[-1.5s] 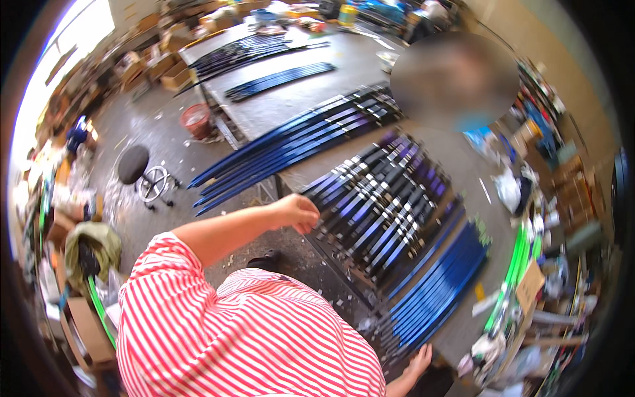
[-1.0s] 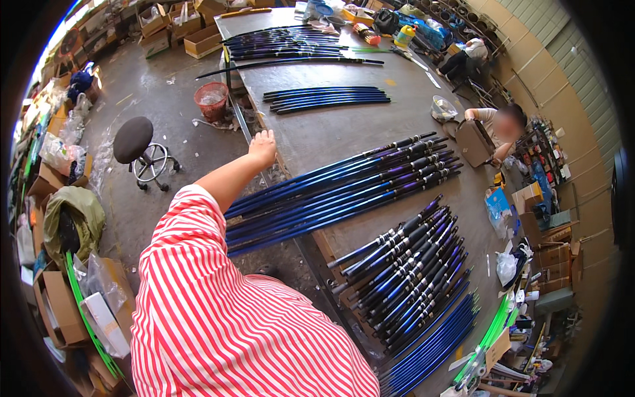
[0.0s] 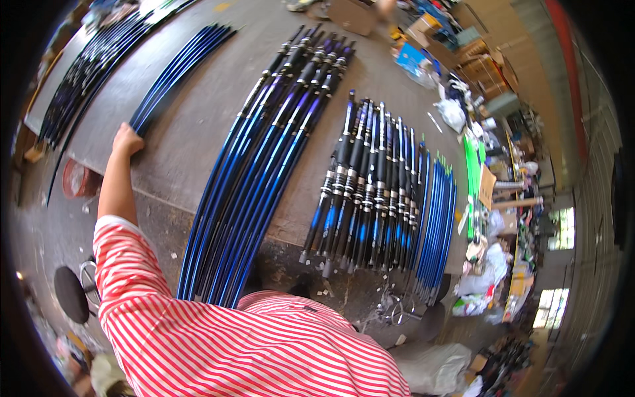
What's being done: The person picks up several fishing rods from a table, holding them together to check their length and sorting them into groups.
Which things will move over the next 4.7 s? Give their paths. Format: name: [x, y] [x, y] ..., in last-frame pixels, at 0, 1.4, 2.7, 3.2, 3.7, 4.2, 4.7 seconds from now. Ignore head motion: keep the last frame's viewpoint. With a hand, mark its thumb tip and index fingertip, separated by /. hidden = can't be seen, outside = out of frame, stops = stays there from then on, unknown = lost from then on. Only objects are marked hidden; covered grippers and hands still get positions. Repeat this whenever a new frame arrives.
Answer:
bundle of blue rod sections: [177, 71] [370, 177] [422, 233] hidden hidden hidden hidden
black and purple rod handles: hidden hidden [364, 204] [344, 172] [322, 170] [320, 171] [330, 183]
left hand: [136, 140]/[128, 129] [370, 272]/[368, 258] [370, 251]/[365, 242] [317, 217]/[308, 197] [297, 216]/[294, 197] [294, 211]/[292, 192] [335, 222]/[328, 201]
right hand: [382, 360]/[385, 357] [408, 258]/[403, 230] [432, 273]/[435, 266] [391, 325]/[392, 322] [374, 339]/[374, 338] stops

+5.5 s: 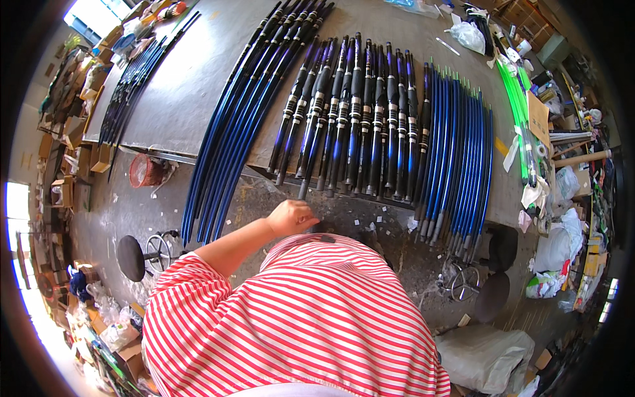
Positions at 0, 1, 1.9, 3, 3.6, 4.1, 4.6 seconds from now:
three blue rod sections: hidden hidden [482, 179] [417, 162] [265, 277] [266, 287] [268, 280]
left hand: [315, 218]/[311, 215] [340, 213]/[334, 212] [341, 235]/[339, 232] [292, 253]/[307, 258] [247, 324]/[255, 331] [240, 353]/[249, 357] [243, 353]/[251, 357]
right hand: [404, 313]/[404, 314] [421, 290]/[420, 291] [468, 222]/[465, 218] [312, 274]/[314, 255] [245, 275]/[242, 266] [271, 232]/[268, 231] [276, 217]/[273, 216]

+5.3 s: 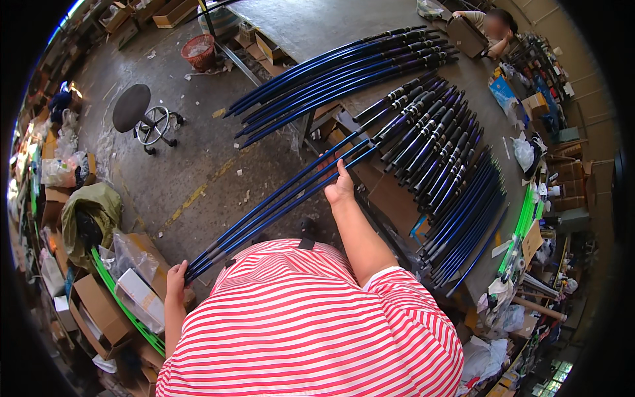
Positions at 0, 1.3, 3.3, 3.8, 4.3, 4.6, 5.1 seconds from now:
three blue rod sections: [280, 203] [295, 201] [354, 151] stops
pair of blue rod sections: hidden hidden [461, 211] [443, 155] [305, 196] [278, 223] [291, 219]
left hand: [184, 260]/[189, 270] [197, 252]/[213, 256] [276, 172]/[280, 179] [316, 181]/[331, 197] [208, 225]/[211, 239] [189, 248]/[190, 260] [192, 258]/[193, 268]
right hand: [341, 159]/[336, 152] [358, 152]/[349, 147] [449, 230]/[457, 235] [383, 166]/[389, 161] [338, 177]/[338, 168] [329, 195]/[328, 192] [350, 185]/[348, 182]

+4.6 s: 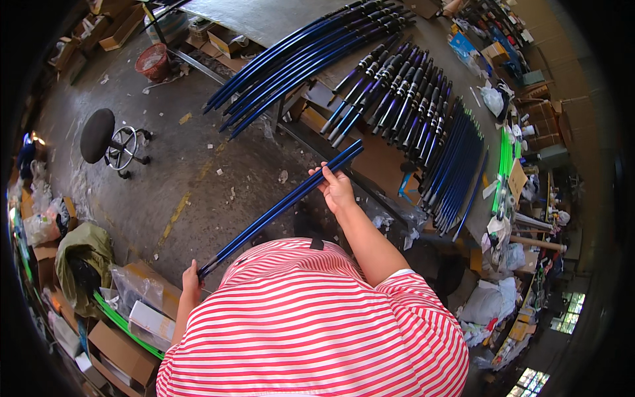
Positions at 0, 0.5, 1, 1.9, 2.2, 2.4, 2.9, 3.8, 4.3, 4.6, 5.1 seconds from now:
pair of blue rod sections: [281, 206] [292, 200] [307, 197] [326, 193] [338, 176] [358, 151] [364, 137] [364, 137] hidden hidden hidden
blue rod section: hidden hidden hidden hidden hidden hidden [476, 194] [493, 164] [396, 116] [289, 169] [266, 173]
blue rod section: hidden hidden hidden hidden hidden hidden hidden [493, 168] [398, 122] [293, 174] [270, 178]
left hand: [193, 259]/[197, 271] [200, 268]/[203, 278] [213, 286]/[220, 296] [252, 278]/[270, 278] [287, 229]/[302, 228] [317, 177]/[329, 180] [338, 140]/[333, 149] [335, 172]/[341, 180] [270, 174]/[276, 188] [209, 243]/[215, 255] [188, 271]/[193, 281]
right hand: [325, 168]/[323, 165] [341, 154]/[339, 152] [342, 154]/[341, 152] [359, 139]/[351, 140] [368, 166]/[359, 168] [402, 191]/[392, 186] [453, 230]/[457, 232] [458, 183]/[457, 183] [360, 142]/[357, 130] [303, 148]/[300, 149] [287, 138]/[290, 143]

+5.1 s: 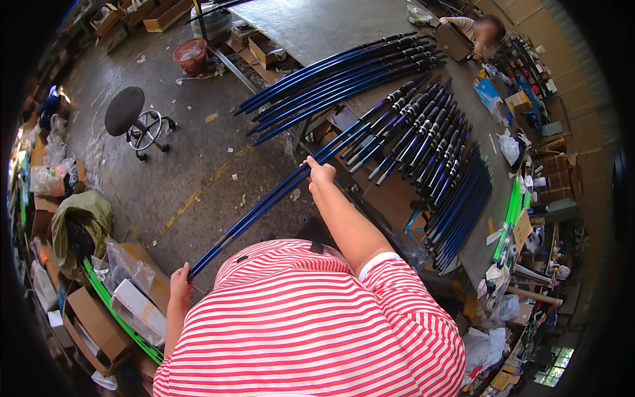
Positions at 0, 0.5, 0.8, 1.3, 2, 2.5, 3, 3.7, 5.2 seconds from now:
blue rod section: [283, 186] [301, 172] [332, 143] [342, 134] [342, 134] [342, 134] [342, 134] [342, 134] hidden
blue rod section: [286, 192] [319, 179] [388, 168] [380, 172] [302, 202] [319, 199] [358, 163] [349, 148] hidden
four blue rod sections: hidden hidden hidden hidden hidden hidden hidden [464, 225] [403, 237]
left hand: [187, 262]/[189, 274] [211, 251]/[217, 253] [269, 189]/[277, 193] [265, 198]/[266, 212] [189, 276]/[194, 293] [239, 261]/[248, 274] [327, 195]/[335, 194] [321, 212]/[321, 215] [289, 248]/[296, 255]
right hand: [309, 157]/[310, 162] [342, 146]/[340, 148] [436, 146]/[428, 145] [414, 154]/[406, 157] [329, 176]/[326, 178] [346, 176]/[342, 178] [384, 248]/[380, 246] [443, 248]/[441, 245] [434, 234]/[437, 226]

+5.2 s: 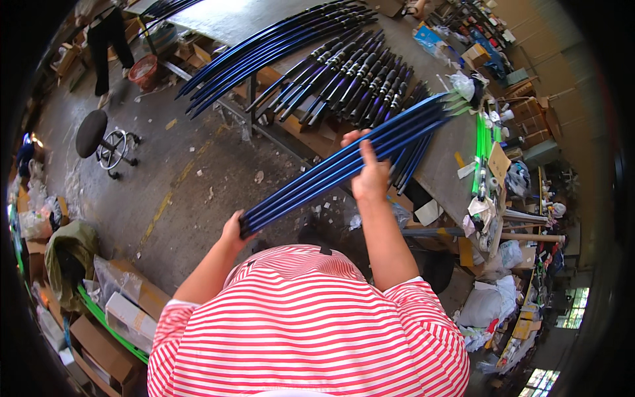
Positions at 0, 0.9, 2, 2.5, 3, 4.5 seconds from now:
four blue rod sections: [342, 164] [271, 199] [281, 198] [283, 200] [292, 194] [278, 192]
left hand: [241, 208]/[249, 215] [189, 282]/[198, 290] [197, 275]/[205, 284] [200, 275]/[209, 284] [209, 273]/[217, 282] [198, 281]/[202, 291]
right hand: [362, 141]/[365, 134] [293, 160]/[292, 161] [309, 159]/[310, 162] [309, 164]/[316, 162] [321, 153]/[327, 151] [300, 155]/[299, 155]

